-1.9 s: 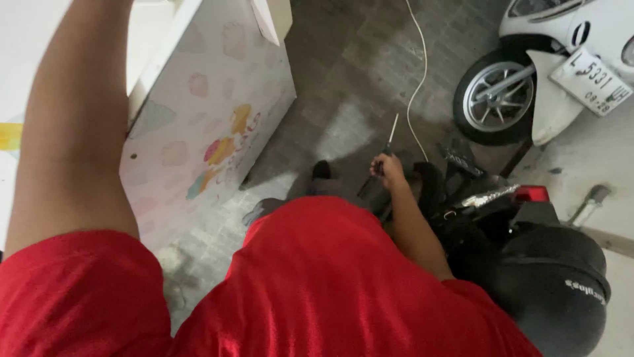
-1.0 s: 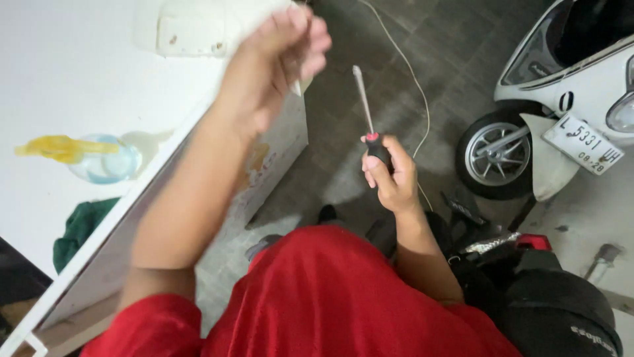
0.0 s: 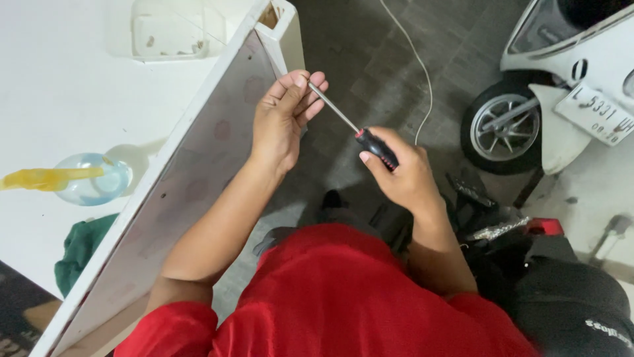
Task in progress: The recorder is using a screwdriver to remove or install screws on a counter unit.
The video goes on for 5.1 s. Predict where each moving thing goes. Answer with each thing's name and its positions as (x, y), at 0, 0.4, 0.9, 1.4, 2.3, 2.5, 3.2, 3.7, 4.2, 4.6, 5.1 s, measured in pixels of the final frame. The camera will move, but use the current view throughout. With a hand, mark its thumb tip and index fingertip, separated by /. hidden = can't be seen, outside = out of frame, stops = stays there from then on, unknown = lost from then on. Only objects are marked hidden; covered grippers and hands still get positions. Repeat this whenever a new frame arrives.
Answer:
screwdriver with black and red handle: (358, 131) (337, 155) (324, 167) (323, 163) (325, 161) (325, 162) (324, 164) (322, 163) (319, 166) stops
small metal screw: (306, 79) (306, 141) (299, 162) (296, 159) (301, 155) (301, 154) (301, 157) (298, 155) (296, 160) stops
left hand: (301, 82)/(307, 77) (304, 138)/(307, 136) (300, 161)/(300, 161) (297, 158)/(298, 158) (314, 159)/(315, 158) (314, 158)/(314, 159) (312, 158)/(313, 159) (310, 159)/(311, 160) stops
right hand: (363, 156)/(367, 133) (347, 164)/(346, 157) (333, 172)/(336, 168) (333, 169)/(335, 163) (343, 163)/(342, 160) (345, 161)/(341, 168) (342, 164)/(340, 168) (342, 160)/(338, 173) (337, 168)/(337, 167) (338, 171)/(338, 167) (343, 167)/(339, 174)

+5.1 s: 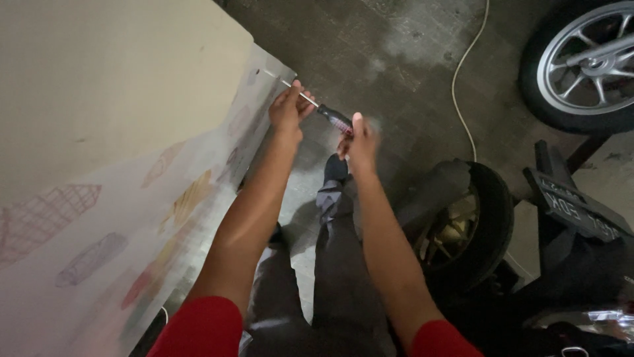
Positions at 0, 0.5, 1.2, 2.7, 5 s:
screwdriver with black and red handle: (318, 107) (321, 107) (319, 107) (335, 90) (480, 80)
small metal screw: (280, 79) (281, 82) (278, 85) (303, 53) hidden
left hand: (296, 83)/(300, 89) (294, 82)/(298, 89) (287, 83)/(293, 92) (303, 102)/(304, 102) unknown
right hand: (358, 117)/(349, 126) (354, 117)/(350, 120) (356, 114)/(350, 119) (366, 106)/(353, 120) (462, 97)/(467, 99)

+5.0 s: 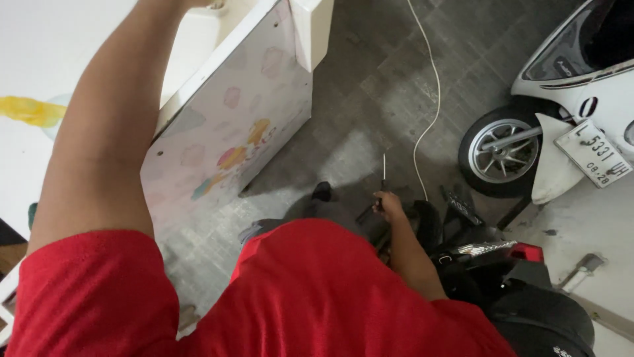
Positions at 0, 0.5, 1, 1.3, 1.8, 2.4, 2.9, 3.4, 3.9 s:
screwdriver with black and red handle: (383, 184) (380, 180) (372, 166) (362, 161) (281, 289) (236, 353) (254, 283) (283, 227) (295, 187)
small metal screw: hidden hidden (143, 126) (190, 183) (232, 235) (206, 284) (228, 248) (267, 201) (283, 164)
right hand: (375, 192)/(379, 194) (372, 190)/(377, 191) (366, 179)/(364, 178) (357, 181)/(355, 175) (286, 317)/(288, 296) outside (255, 300)/(267, 286) (292, 241)/(298, 241) (307, 196)/(309, 196)

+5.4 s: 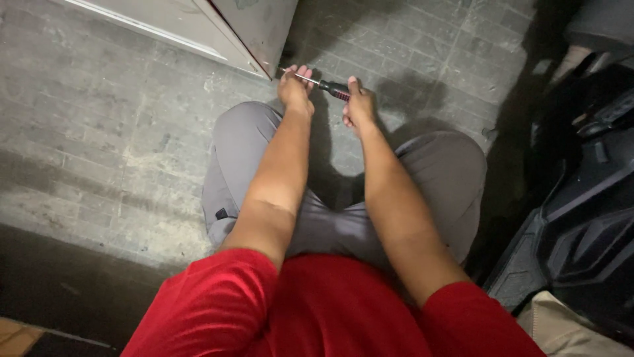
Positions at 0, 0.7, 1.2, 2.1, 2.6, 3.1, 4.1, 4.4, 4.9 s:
right hand: (356, 79)/(346, 92) (356, 73)/(350, 84) (356, 76)/(352, 78) (354, 77)/(352, 81) (351, 77)/(349, 83) (350, 75)/(350, 71) (347, 78)/(347, 76) stops

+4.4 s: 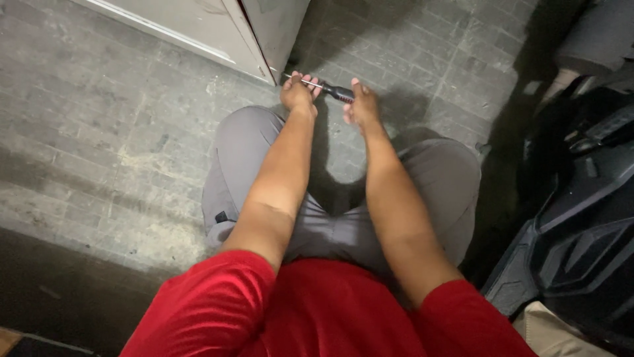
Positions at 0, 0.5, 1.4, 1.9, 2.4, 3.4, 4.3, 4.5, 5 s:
screwdriver with black and red handle: (323, 86) (321, 84) (319, 83) (319, 88) (317, 92) (486, 224) (619, 106) (601, 101) (579, 100)
left hand: (291, 73)/(297, 74) (291, 75)/(294, 74) (286, 71)/(289, 74) (287, 74)/(287, 78) (282, 80)/(279, 79) outside unknown
right hand: (357, 79)/(352, 85) (350, 87)/(349, 83) (348, 81)/(348, 88) (346, 84)/(346, 94) (338, 92)/(340, 97) (500, 272)/(483, 237) (606, 115)/(579, 131) (595, 109)/(562, 120) (563, 109)/(555, 124)

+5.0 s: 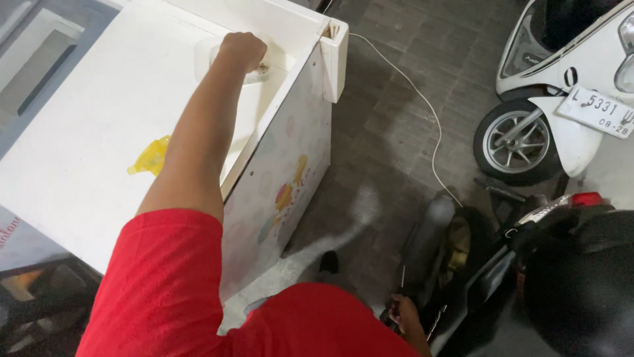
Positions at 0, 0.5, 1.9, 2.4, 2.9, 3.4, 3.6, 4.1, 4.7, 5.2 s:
screwdriver with black and red handle: (401, 292) (396, 294) (354, 344) outside outside (346, 282) (342, 262) (335, 256) stops
small metal screw: hidden hidden (305, 291) outside (319, 350) (327, 266) (323, 244) (318, 241) stops
left hand: (253, 63)/(255, 62) (255, 59)/(261, 58) (298, 290)/(310, 280) outside (315, 346)/(321, 340) (321, 265)/(325, 263) (321, 246)/(324, 242) (317, 242)/(317, 238) (319, 243)/(319, 238) (332, 250)/(334, 245)
right hand: (395, 294)/(393, 300) (389, 294)/(387, 298) outside/(364, 354) outside outside (354, 291)/(357, 281) (352, 272)/(353, 265) (346, 265)/(348, 258) (349, 259)/(350, 255) (356, 257)/(353, 258)

